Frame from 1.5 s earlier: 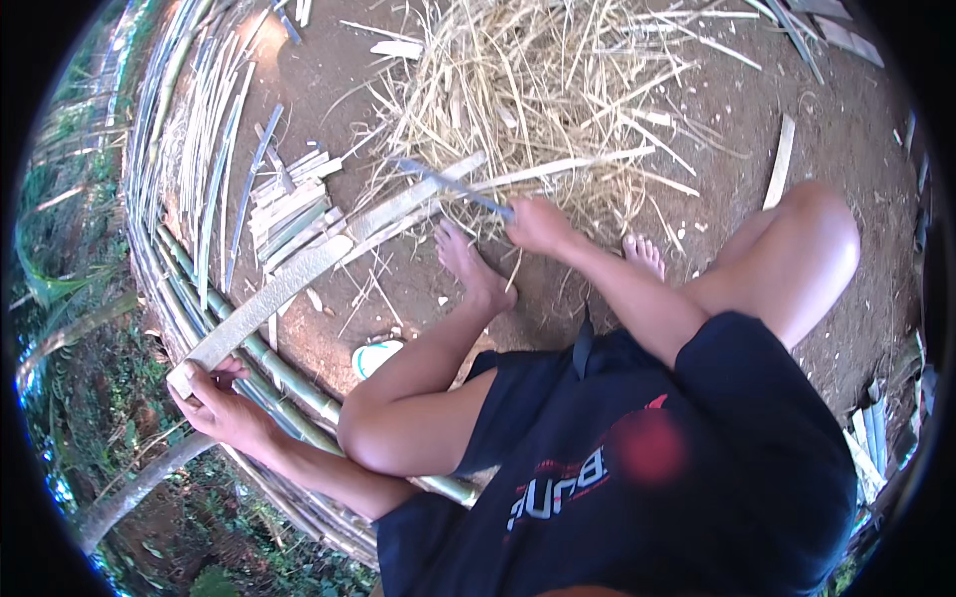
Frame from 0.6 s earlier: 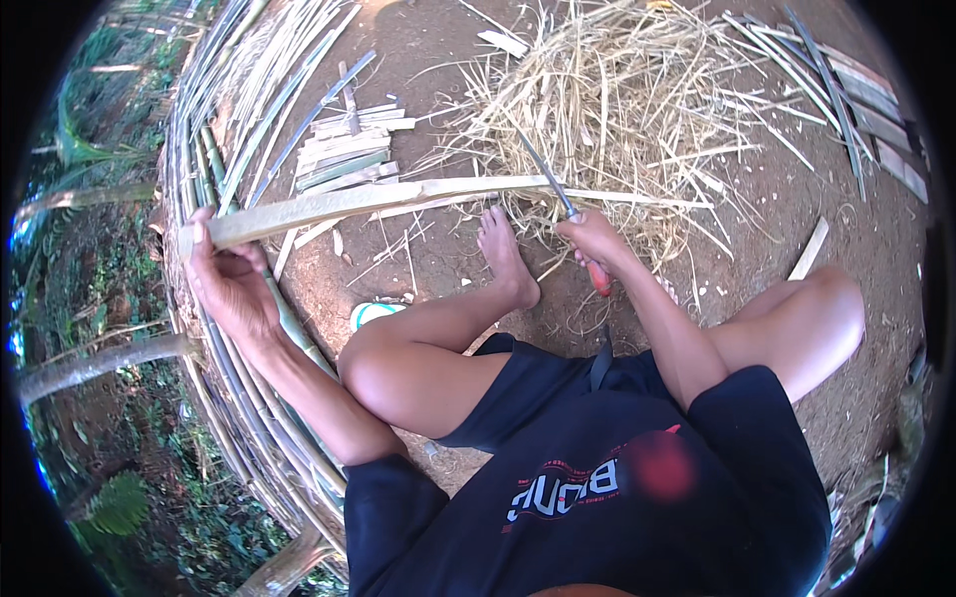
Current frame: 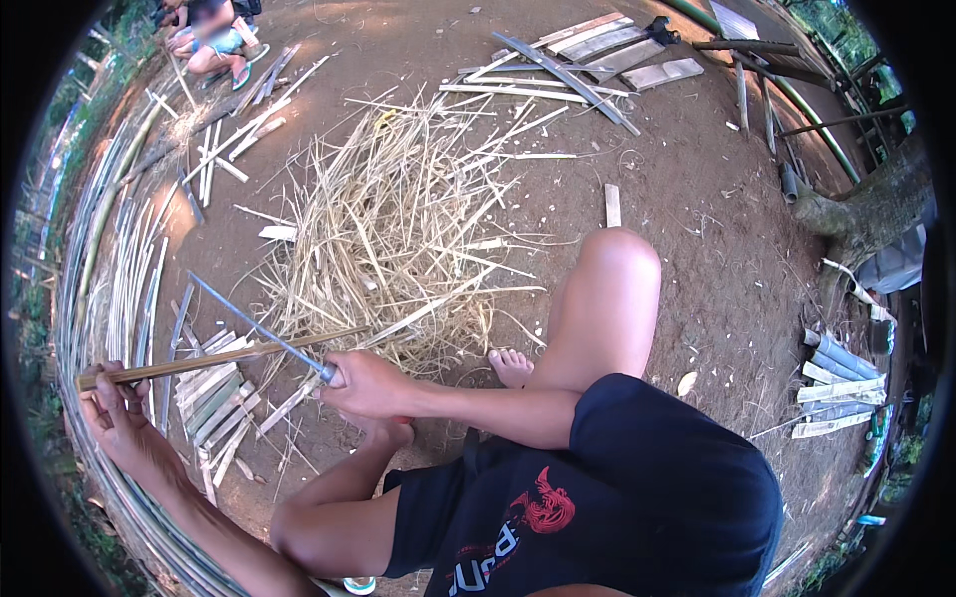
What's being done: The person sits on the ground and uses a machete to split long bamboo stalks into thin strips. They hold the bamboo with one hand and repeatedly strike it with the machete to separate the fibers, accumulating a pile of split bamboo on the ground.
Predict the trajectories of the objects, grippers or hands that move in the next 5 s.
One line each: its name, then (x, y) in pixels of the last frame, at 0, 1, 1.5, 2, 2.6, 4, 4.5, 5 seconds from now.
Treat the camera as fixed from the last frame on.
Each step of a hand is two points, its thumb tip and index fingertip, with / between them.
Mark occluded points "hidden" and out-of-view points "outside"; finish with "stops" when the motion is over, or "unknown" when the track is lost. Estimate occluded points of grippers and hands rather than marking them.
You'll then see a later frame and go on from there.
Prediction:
machete with red handle: (281, 342) (259, 360) (265, 386) (277, 388) (292, 363) (311, 364) (335, 356) (346, 337)
long flat bamboo strip: (254, 351) (213, 392) (232, 392) (240, 387) (248, 382) (248, 385) (242, 391) (229, 379)
left hand: (98, 380)/(102, 368) (137, 435)/(121, 412) (162, 473)/(149, 455) (157, 485)/(143, 466) (164, 489)/(149, 473) (154, 498)/(142, 477) (156, 500)/(144, 479) (118, 469)/(120, 429)
right hand: (321, 396)/(333, 383) (322, 416)/(336, 406) (335, 416)/(342, 408) (348, 416)/(347, 407) (345, 384)/(343, 375) (364, 387)/(364, 381) (387, 374)/(383, 367) (374, 369)/(392, 367)

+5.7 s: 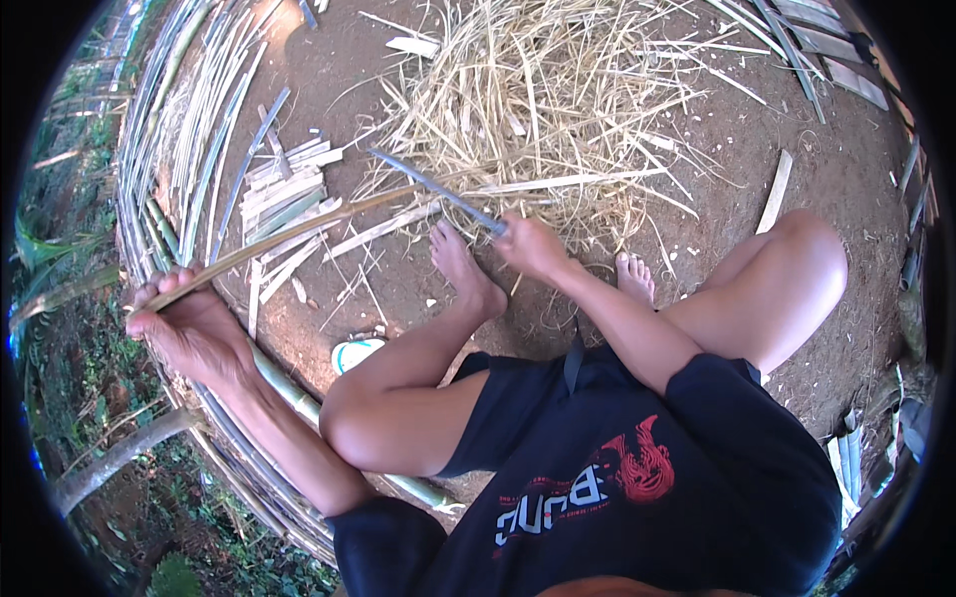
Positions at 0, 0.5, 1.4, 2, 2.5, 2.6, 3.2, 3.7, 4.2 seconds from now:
machete with red handle: (451, 197) (482, 190) (333, 300) (390, 218) (398, 215) (364, 243) (384, 250) (340, 291) (394, 224)
long flat bamboo strip: (329, 218) (333, 240) (388, 262) (400, 247) (399, 241) (400, 233) (392, 242) (416, 239) (404, 239)
left hand: (131, 342)/(145, 295) (126, 373)/(149, 321) (194, 468)/(174, 404) (197, 455)/(167, 400) (190, 472)/(175, 405) (181, 472)/(171, 402) (180, 473)/(184, 409) (208, 500)/(207, 432) (196, 479)/(197, 411)
right hand: (513, 233)/(515, 228) (491, 244)/(506, 246) (447, 310)/(455, 295) (464, 265)/(473, 262) (472, 269)/(477, 263) (455, 287)/(456, 270) (468, 291)/(462, 272) (462, 302)/(454, 277) (474, 269)/(473, 257)

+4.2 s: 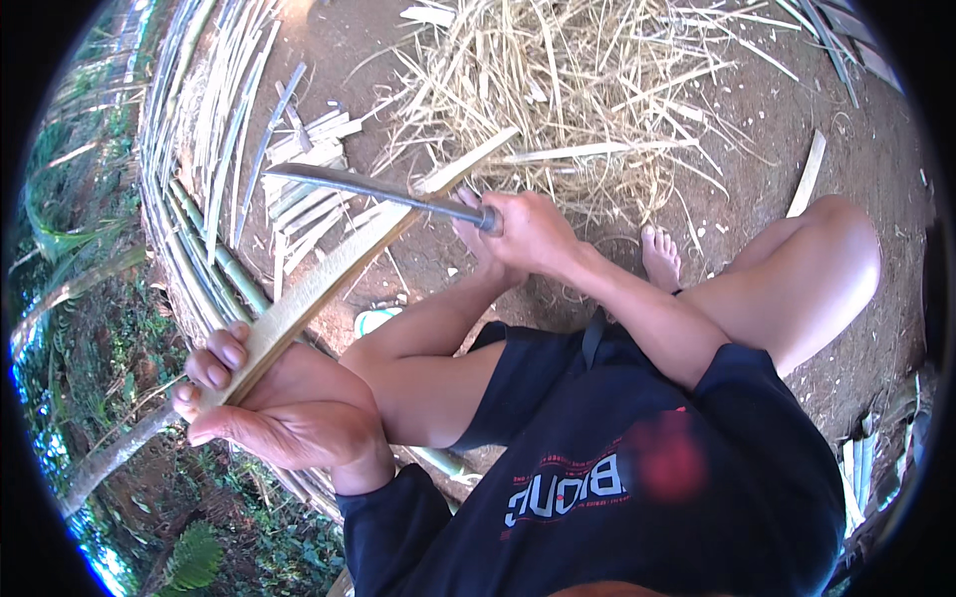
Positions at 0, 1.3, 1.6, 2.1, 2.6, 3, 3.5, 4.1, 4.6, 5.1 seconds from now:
machete with red handle: (403, 197) (475, 155) (423, 189) (514, 164) (528, 164) (550, 167) (449, 162) (368, 234) (398, 205) (373, 245)
long flat bamboo strip: (394, 216) (363, 192) (353, 188) (335, 165) (331, 153) (327, 162) (333, 190) (391, 225) (396, 243) (397, 234)
left hand: (197, 456)/(198, 393) (131, 365)/(150, 325) (128, 347)/(151, 309) (107, 265)/(131, 242) (109, 237)/(124, 198) (119, 253)/(134, 206) (118, 309)/(149, 272) (164, 416)/(208, 384) (184, 444)/(231, 411) (181, 446)/(223, 412)
right hand: (486, 241)/(485, 228) (525, 195)/(524, 185) (502, 215)/(502, 208) (547, 206)/(549, 202) (549, 218)/(555, 223) (571, 212)/(575, 211) (496, 234)/(503, 223) (469, 267)/(459, 238) (489, 255)/(477, 235) (491, 244)/(477, 226)

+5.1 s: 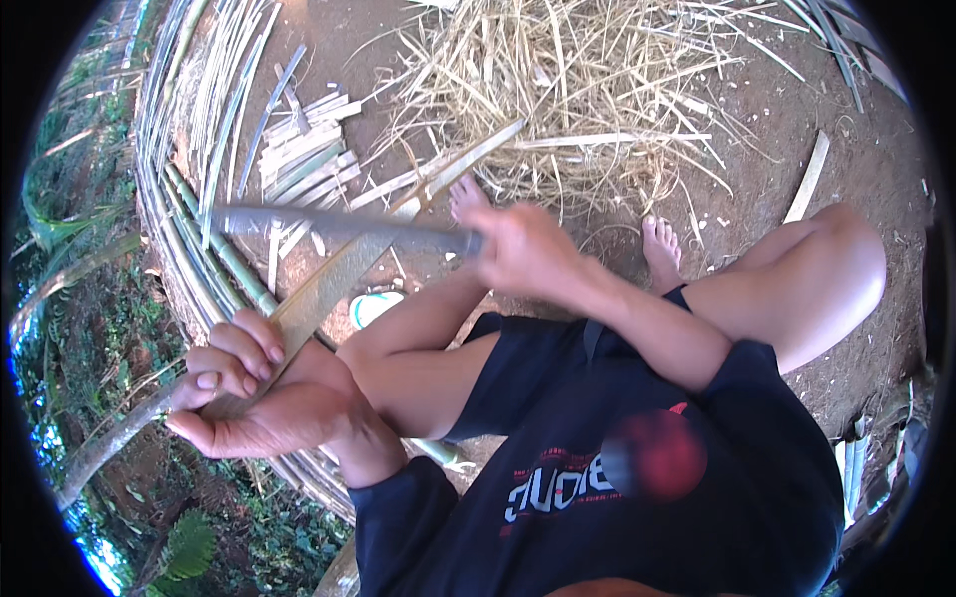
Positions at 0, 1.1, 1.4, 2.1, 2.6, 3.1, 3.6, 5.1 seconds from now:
machete with red handle: (373, 228) (490, 157) (477, 169) (402, 223) (492, 151) (472, 163) (544, 158) (481, 169)
long flat bamboo strip: (403, 212) (367, 195) (355, 213) (371, 219) (375, 215) (364, 220) (358, 227) (360, 218)
left hand: (168, 430)/(214, 394) (144, 326)/(182, 320) (159, 340)/(189, 339) (157, 371)/(202, 369) (154, 368)/(200, 370) (159, 357)/(198, 360) (163, 357)/(193, 358) (162, 346)/(195, 355)
right hand: (494, 231)/(481, 213) (541, 197)/(540, 196) (541, 208)/(544, 203) (486, 237)/(481, 223) (534, 199)/(538, 207) (531, 204)/(533, 203) (571, 205)/(575, 206) (557, 206)/(558, 207)

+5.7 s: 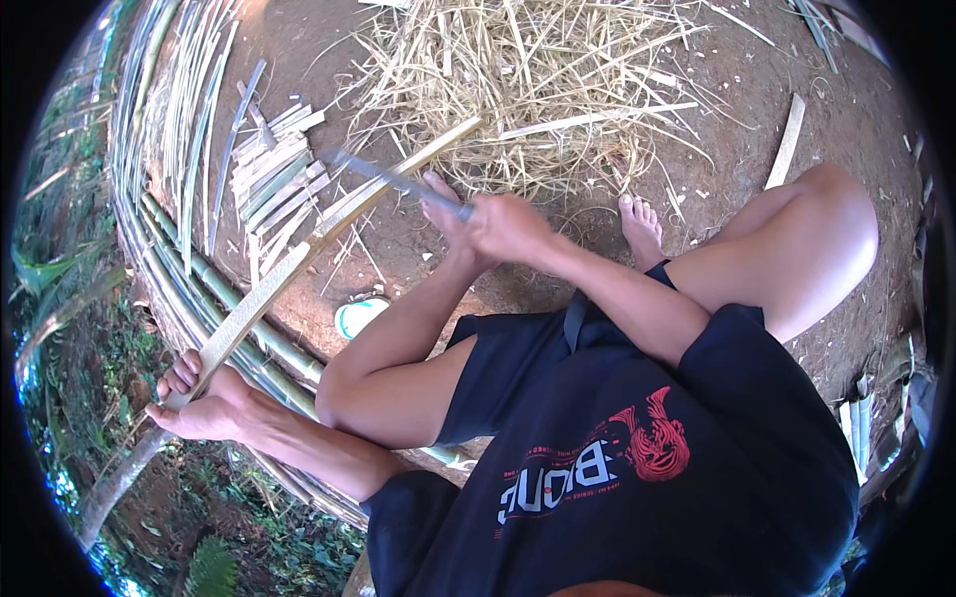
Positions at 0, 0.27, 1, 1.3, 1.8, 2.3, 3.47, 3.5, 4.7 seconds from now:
machete with red handle: (409, 187) (452, 173) (496, 152) (507, 151) (430, 196) (509, 150) (385, 235) (396, 227) (407, 200)
left hand: (147, 401)/(166, 391) (146, 425)/(163, 411) (151, 415)/(164, 392) (148, 412)/(164, 391) (160, 429)/(160, 403) (155, 425)/(158, 387) (160, 424)/(162, 396) (159, 426)/(161, 398) (142, 409)/(156, 397)
right hand: (476, 232)/(475, 222) (495, 222)/(498, 217) (534, 194)/(537, 197) (537, 199)/(540, 202) (495, 221)/(494, 216) (541, 192)/(547, 195) (477, 243)/(472, 236) (476, 244)/(471, 238) (485, 222)/(483, 221)

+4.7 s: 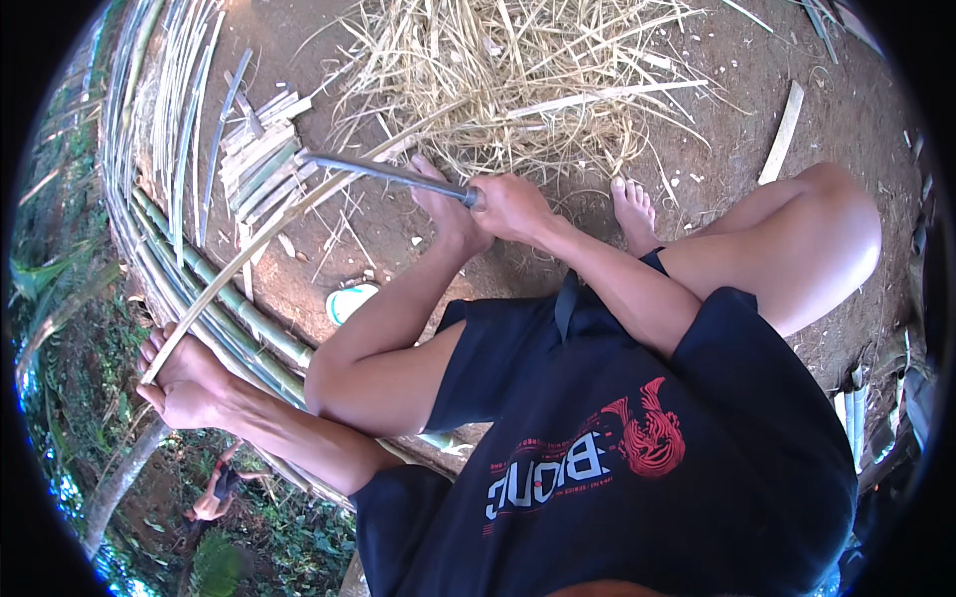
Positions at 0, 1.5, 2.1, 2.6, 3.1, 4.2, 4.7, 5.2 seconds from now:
machete with red handle: (403, 178) (460, 154) (463, 134) (445, 151) (490, 125) (513, 117) stops
long flat bamboo strip: (293, 213) (290, 244) (300, 221) (294, 239) (290, 215) (419, 35) (516, 61) outside
left hand: (136, 385)/(150, 373) (140, 412)/(160, 402) (132, 391)/(165, 400) (131, 393)/(162, 404) (114, 380)/(129, 376) unknown
right hand: (481, 202)/(480, 201) (505, 197)/(506, 195) (508, 187)/(512, 189) (506, 186)/(507, 187) (512, 180)/(521, 184) (449, 164)/(446, 170) (493, 101)/(491, 111) (570, 68)/(555, 80)

